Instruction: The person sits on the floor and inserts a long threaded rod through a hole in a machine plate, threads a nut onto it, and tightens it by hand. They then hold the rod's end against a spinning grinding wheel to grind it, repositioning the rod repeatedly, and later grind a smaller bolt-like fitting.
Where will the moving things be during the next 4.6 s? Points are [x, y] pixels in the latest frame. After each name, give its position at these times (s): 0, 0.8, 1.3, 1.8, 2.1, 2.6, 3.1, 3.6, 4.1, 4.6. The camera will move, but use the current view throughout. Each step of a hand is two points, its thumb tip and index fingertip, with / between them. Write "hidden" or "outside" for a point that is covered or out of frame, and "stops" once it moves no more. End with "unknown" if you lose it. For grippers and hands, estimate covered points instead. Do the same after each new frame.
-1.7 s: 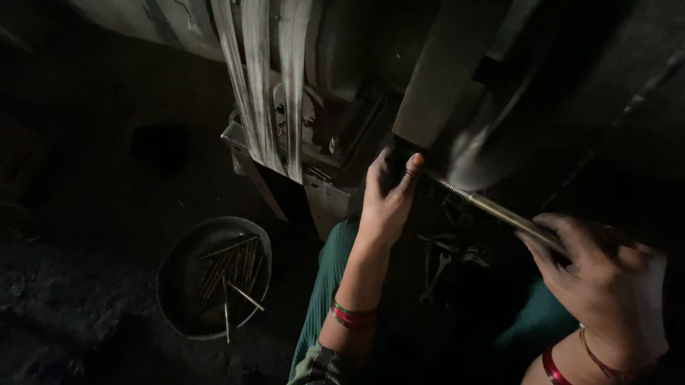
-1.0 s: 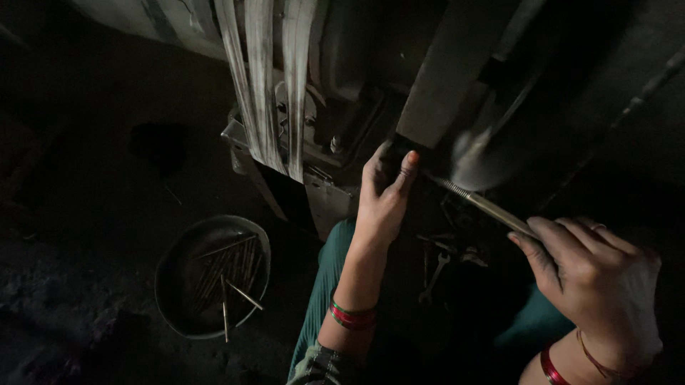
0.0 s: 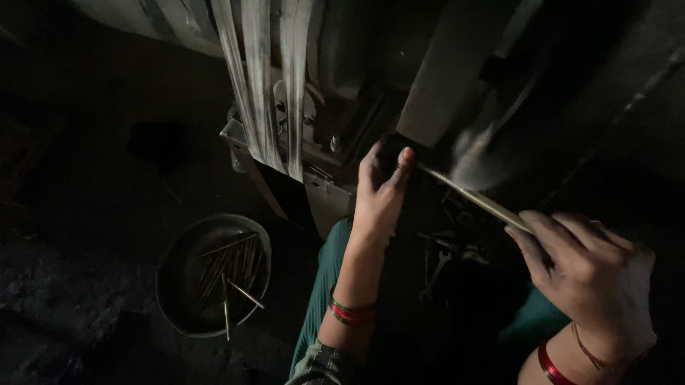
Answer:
threaded brass rod: [486, 204] [498, 212] [493, 208] [489, 204] [492, 202] [492, 202] [492, 197] [500, 205] [487, 196] [480, 193]
small black gripping pad: [389, 156] [397, 162] [393, 160] [389, 158] [394, 158] [393, 157] [393, 155] [401, 159] [386, 153] [372, 151]
left hand: [410, 155]/[404, 137] [416, 158]/[402, 139] [410, 165]/[393, 141] [412, 152]/[412, 143] [410, 159]/[394, 137] [412, 156]/[410, 141] [413, 152]/[403, 134] [426, 148]/[423, 154] [409, 142]/[408, 141] [392, 139]/[386, 133]
right hand: [512, 226]/[527, 215] [522, 239]/[542, 233] [516, 231]/[541, 224] [519, 231]/[540, 222] [521, 228]/[542, 223] [527, 229]/[549, 226] [522, 226]/[540, 216] [535, 237]/[550, 227] [520, 225]/[532, 210] [508, 212]/[541, 213]

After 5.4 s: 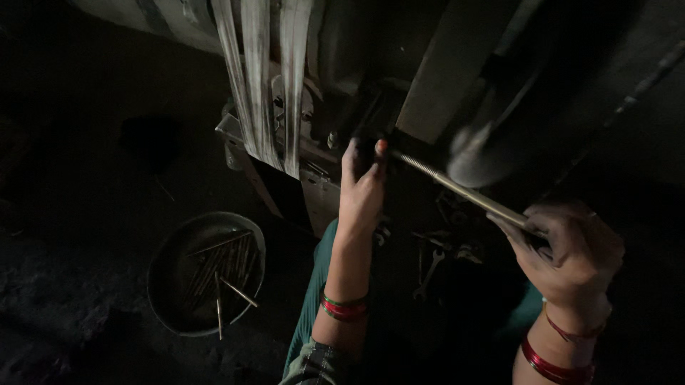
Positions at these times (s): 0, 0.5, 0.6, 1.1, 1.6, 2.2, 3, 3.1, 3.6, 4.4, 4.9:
threaded brass rod: [466, 192] [447, 183] [443, 183] [422, 173] [422, 173] [425, 177] [434, 178] [438, 181] [425, 176] [459, 192] [427, 176]
small black gripping pad: [365, 150] [336, 146] [331, 147] [310, 146] [310, 144] [309, 144] [320, 146] [322, 147] [308, 147] [340, 150] [315, 148]
left hand: [378, 155]/[358, 125] [349, 130]/[340, 119] [341, 139]/[323, 136] [321, 136]/[302, 135] [322, 130]/[302, 130] [324, 130]/[299, 136] [334, 136]/[311, 144] [336, 134]/[312, 141] [316, 136]/[305, 137] [356, 144]/[330, 136] [325, 141]/[307, 143]
right hand: [496, 217]/[532, 220] [491, 209]/[526, 204] [487, 209]/[525, 202] [465, 196]/[517, 188] [466, 196]/[528, 185] [486, 201]/[503, 205] [490, 203]/[538, 187] [499, 207]/[534, 195] [480, 205]/[514, 203] [519, 221]/[537, 216] [492, 198]/[511, 197]

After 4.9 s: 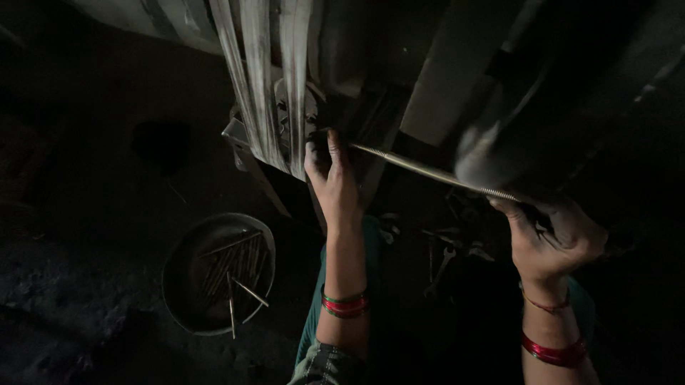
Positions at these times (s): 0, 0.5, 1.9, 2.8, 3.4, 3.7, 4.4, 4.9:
threaded brass rod: [435, 173] [465, 181] [505, 205] [511, 205] [509, 205] [528, 215] [533, 217] [529, 211]
small black gripping pad: [321, 148] [353, 145] hidden hidden hidden hidden hidden hidden
left hand: [332, 141]/[313, 142] [368, 138]/[361, 132] [491, 193]/[501, 192] [501, 193]/[504, 196] [495, 199]/[500, 202] [523, 213]/[526, 209] [530, 211]/[529, 209] [527, 209]/[525, 205]
right hand: [502, 195]/[522, 193] [537, 211]/[553, 203] [559, 221]/[554, 212] [563, 225]/[564, 217] [557, 232]/[565, 224] [585, 238]/[598, 229] [567, 238]/[601, 227] [601, 241]/[602, 227]

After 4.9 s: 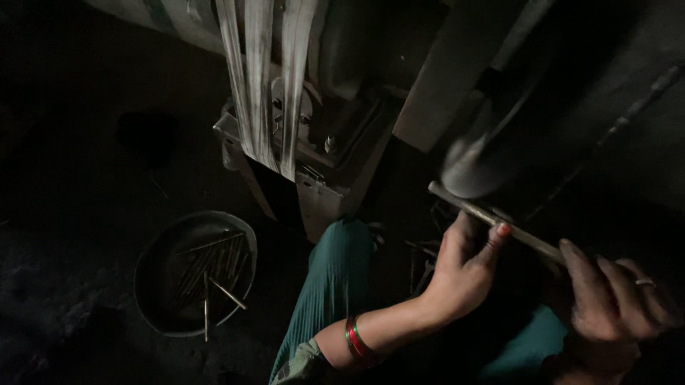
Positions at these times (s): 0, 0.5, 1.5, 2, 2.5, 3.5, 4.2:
threaded brass rod: [508, 228] [495, 220] [487, 171] [482, 146] [500, 156] [511, 223] [530, 227]
left hand: [506, 224]/[505, 221] [490, 214]/[489, 213] unknown
right hand: [574, 260]/[575, 247] [545, 248]/[556, 243] [348, 358]/[343, 349] [354, 355]/[348, 344] [360, 344]/[351, 331] [578, 254]/[579, 247] [591, 255]/[593, 259]

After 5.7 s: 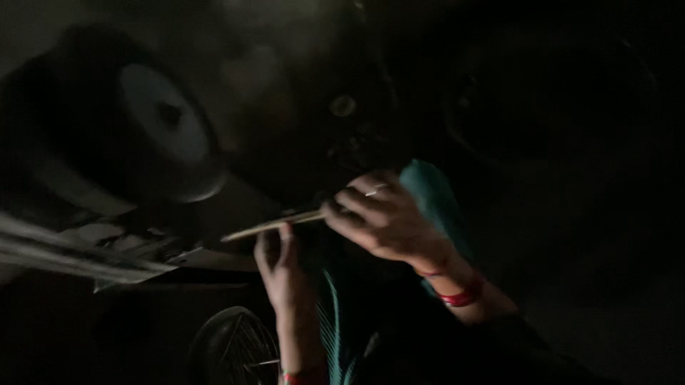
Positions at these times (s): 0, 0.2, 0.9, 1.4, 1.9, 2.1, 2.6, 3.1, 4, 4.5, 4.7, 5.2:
threaded brass rod: [294, 220] [323, 169] [349, 149] [345, 149] [360, 142] [365, 139] [368, 143] [365, 144] [319, 189] [372, 156] [368, 142] [372, 119]
left hand: [281, 234]/[272, 226] [341, 181]/[326, 166] [338, 151]/[352, 146] [330, 153]/[351, 152] [338, 141]/[363, 148] [346, 141]/[369, 146] [344, 137]/[367, 148] [345, 135]/[370, 152] [316, 187]/[332, 192] [362, 151]/[370, 154] [356, 134]/[365, 140] [362, 110]/[376, 117]
right hand: [332, 212]/[327, 204] [360, 148]/[350, 141] [376, 142]/[377, 124] [385, 136]/[383, 124] [399, 136]/[405, 114] [403, 138]/[414, 112] [425, 124]/[417, 118] [414, 129]/[413, 120] [360, 183]/[357, 168] [417, 130]/[410, 130] [399, 131]/[406, 122] [415, 107]/[433, 97]

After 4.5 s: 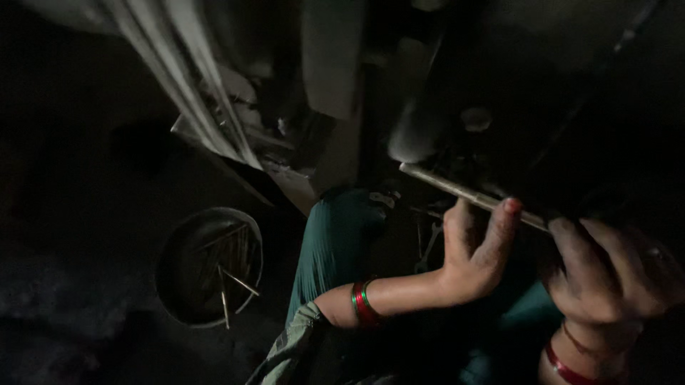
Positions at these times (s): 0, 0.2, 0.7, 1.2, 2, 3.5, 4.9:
threaded brass rod: [503, 210] [510, 194] [535, 176] [541, 171] [545, 167] [522, 158] [540, 161]
left hand: [508, 203]/[509, 210] [516, 182]/[513, 191] [553, 169]/[552, 183] [553, 160]/[554, 174] [550, 155]/[549, 171] [526, 141]/[519, 154] [545, 150]/[535, 156]
right hand: [570, 225]/[560, 217] [548, 209]/[562, 206] [588, 202]/[611, 206] [584, 196]/[615, 201] [608, 182]/[610, 193] [570, 168]/[579, 172] [600, 172]/[602, 175]

